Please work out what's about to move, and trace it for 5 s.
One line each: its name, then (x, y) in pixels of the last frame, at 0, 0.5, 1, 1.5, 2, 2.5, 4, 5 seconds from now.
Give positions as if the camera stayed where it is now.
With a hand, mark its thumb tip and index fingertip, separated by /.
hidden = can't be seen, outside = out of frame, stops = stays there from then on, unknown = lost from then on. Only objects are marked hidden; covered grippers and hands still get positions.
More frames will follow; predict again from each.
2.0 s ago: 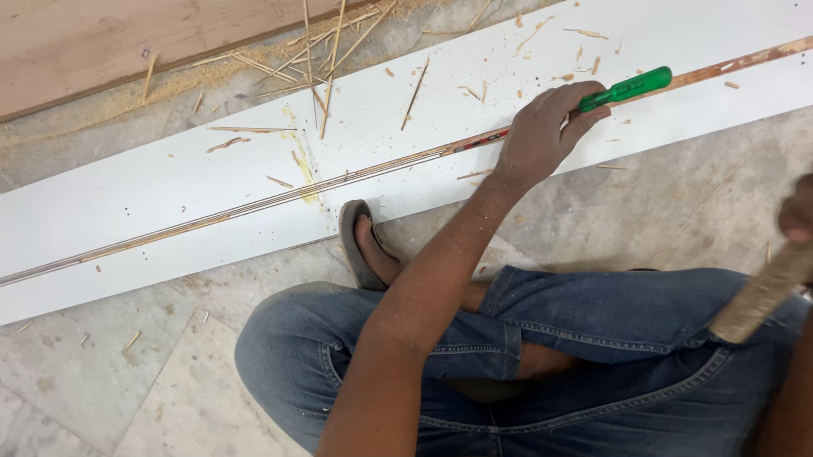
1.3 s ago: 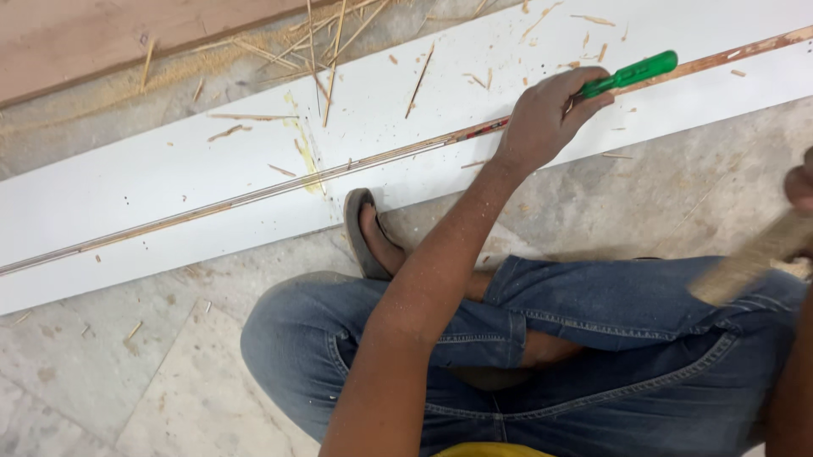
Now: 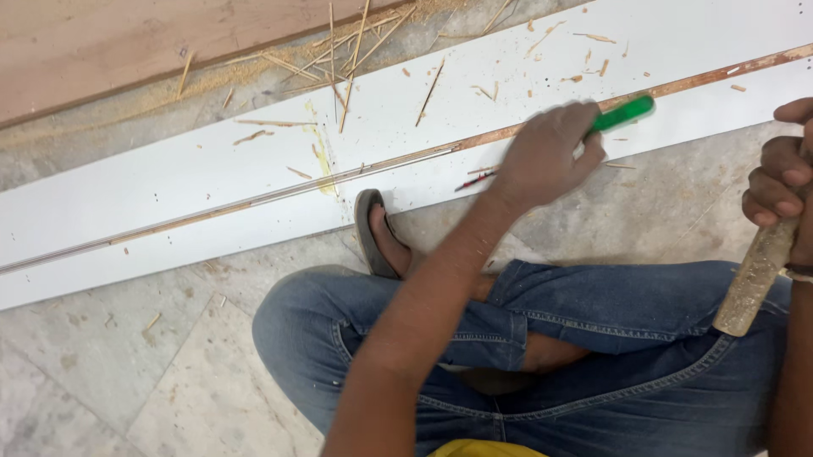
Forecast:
green-handled screwdriver: (555, 146) (545, 159) (543, 172) (543, 172) (543, 169) (560, 189) (532, 172) (520, 200)
hammer with pale wooden handle: (780, 228) (768, 179) (655, 326) (630, 344) (633, 343) (720, 317) (635, 137) (635, 137)
left hand: (593, 138)/(582, 129) (610, 168)/(574, 164) (600, 174)/(570, 179) (602, 174)/(568, 181) (599, 173)/(566, 182) (626, 227)/(599, 209) (582, 215)/(559, 174) (460, 100)/(430, 44)
right hand: outside/(789, 133) (780, 142)/(755, 140) (639, 304)/(649, 282) (620, 316)/(618, 296) (629, 303)/(616, 287) (719, 288)/(703, 266) (547, 185)/(557, 168) (533, 221)/(526, 196)

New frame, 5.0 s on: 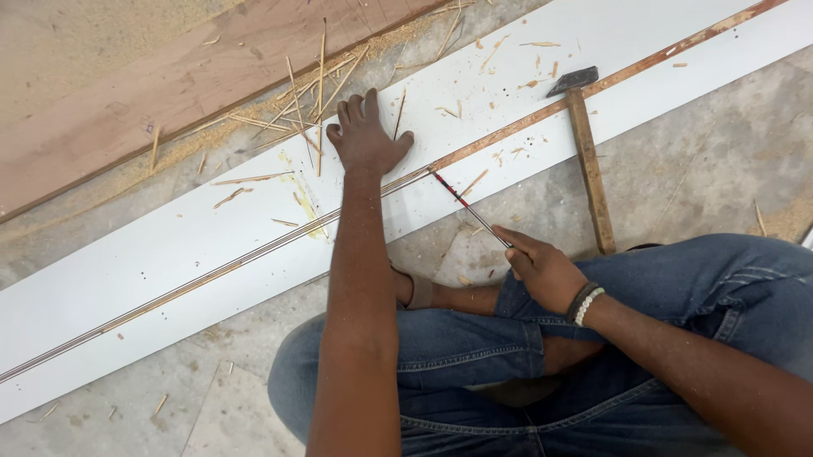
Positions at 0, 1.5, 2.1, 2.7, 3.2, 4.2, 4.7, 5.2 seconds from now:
green-handled screwdriver: (490, 231) (511, 202) (506, 204) (487, 203) (490, 198) (479, 199) (466, 212) (443, 180)
thin wood strip: hidden hidden (238, 200) (266, 150) stops
left hand: (409, 140)/(368, 92) (412, 170)/(406, 162) (306, 114)/(249, 98) (392, 174)/(383, 163) (394, 175)/(385, 164) (383, 131)/(346, 84) (385, 125)/(342, 83) (365, 105)/(330, 84)
right hand: (508, 250)/(495, 225) (530, 220)/(527, 206) (526, 224)/(520, 203) (514, 229)/(497, 202) (520, 227)/(498, 195) (503, 220)/(482, 198) (487, 228)/(477, 219) (489, 214)/(477, 190)

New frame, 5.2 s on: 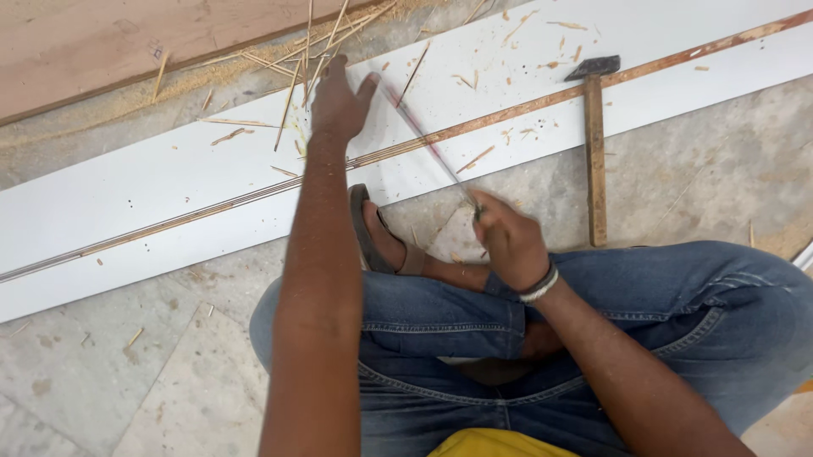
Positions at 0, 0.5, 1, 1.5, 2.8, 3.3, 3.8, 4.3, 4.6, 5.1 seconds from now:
green-handled screwdriver: (448, 170) (499, 153) (509, 135) (514, 109) (551, 131) (563, 108) (564, 97) (557, 109) (554, 109) (549, 104)
hammer with pale wooden handle: (596, 152) (596, 152) (602, 153) (624, 148) (776, 346) (725, 297) (735, 256) (729, 207) (733, 222) (708, 198)
left hand: (380, 86)/(347, 60) (410, 128)/(397, 117) (570, 116)/(545, 108) (560, 82)/(539, 83) (648, 146)/(620, 140) (629, 110)/(607, 106) (601, 106)/(580, 102) (581, 114)/(565, 111) (578, 112)/(561, 111) (576, 107)/(554, 105)
right hand: (490, 210)/(481, 185) (534, 175)/(531, 160) (639, 81)/(605, 89) (626, 112)/(621, 113) (780, 202)/(760, 206) (777, 230)/(757, 233) outside/(788, 190) (758, 150)/(729, 126) (739, 161)/(707, 142) (698, 160)/(683, 142)

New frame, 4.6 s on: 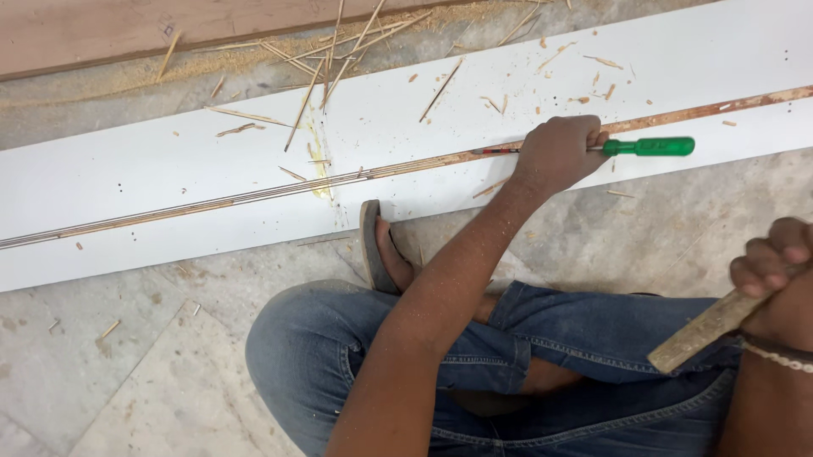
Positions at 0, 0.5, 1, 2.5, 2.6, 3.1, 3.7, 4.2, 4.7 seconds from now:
green-handled screwdriver: (583, 149) (578, 142) (568, 147) (557, 133) (551, 141) (550, 132) (552, 129) (552, 135) (393, 52)
hammer with pale wooden handle: (756, 292) (730, 262) (773, 265) (723, 232) (728, 227) (686, 261) (718, 231) (715, 232) (681, 217)
left hand: (608, 156)/(590, 151) (606, 149)/(583, 144) (607, 153)/(583, 151) (592, 145)/(570, 143) (589, 144)/(566, 145) (566, 134)/(547, 138) (571, 130)/(553, 133) (571, 133)/(559, 127) (412, 1)/(411, 14)
right hand: (773, 234)/(743, 210) (728, 225)/(713, 203) (790, 223)/(776, 196) (734, 192)/(708, 176) (720, 190)/(692, 177) (677, 225)/(652, 217) (738, 184)/(708, 179) (707, 195)/(684, 183) (671, 193)/(651, 183)

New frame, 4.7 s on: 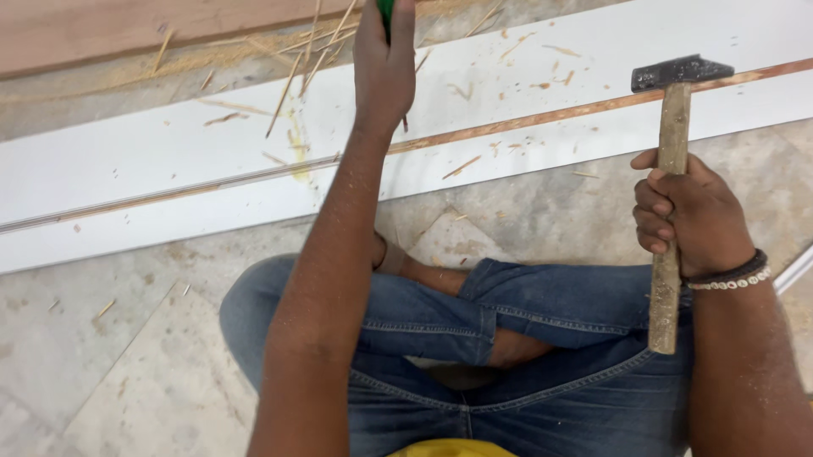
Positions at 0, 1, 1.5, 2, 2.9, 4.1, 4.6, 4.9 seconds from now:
green-handled screwdriver: (394, 51) (425, 84) (425, 71) (427, 62) (371, 132) (334, 101) (366, 106) (388, 110)
hammer with pale wooden handle: (669, 203) (601, 97) (618, 137) (636, 182) (553, 202) (639, 205) stops
left hand: (409, 4)/(411, 17) (444, 38)/(452, 61) (457, 33)/(453, 45) (482, 27)/(464, 43) (422, 154)/(415, 138) (403, 116)/(384, 77) (417, 126)/(395, 88) (441, 124)/(420, 81)
right hand: (659, 180)/(639, 171) (590, 72)/(595, 73) (679, 72)/(648, 77) (628, 166)/(608, 167) (551, 217)/(554, 190) (495, 204)/(492, 145) (526, 188)/(525, 159) (537, 216)/(529, 167)

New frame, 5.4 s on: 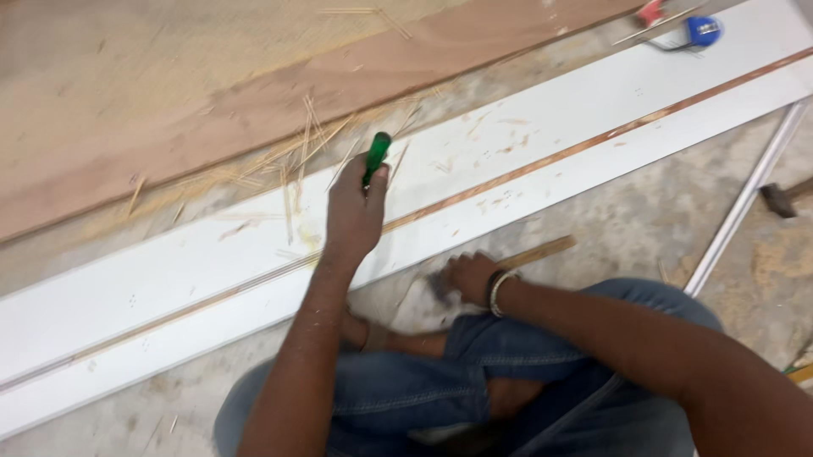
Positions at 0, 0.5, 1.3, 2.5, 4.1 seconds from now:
green-handled screwdriver: (365, 187) (367, 190) (395, 192) (385, 184) (382, 166)
hammer with pale wooden handle: (504, 264) (545, 188) (516, 192) (494, 94) hidden
left hand: (381, 173)/(378, 163) (380, 166)/(381, 169) (413, 161)/(409, 183) (395, 148)/(400, 171) (389, 127)/(397, 147)
right hand: (463, 302)/(447, 282) (528, 178)/(531, 177) (501, 192)/(510, 188) (481, 101)/(510, 119) (472, 103)/(460, 138)

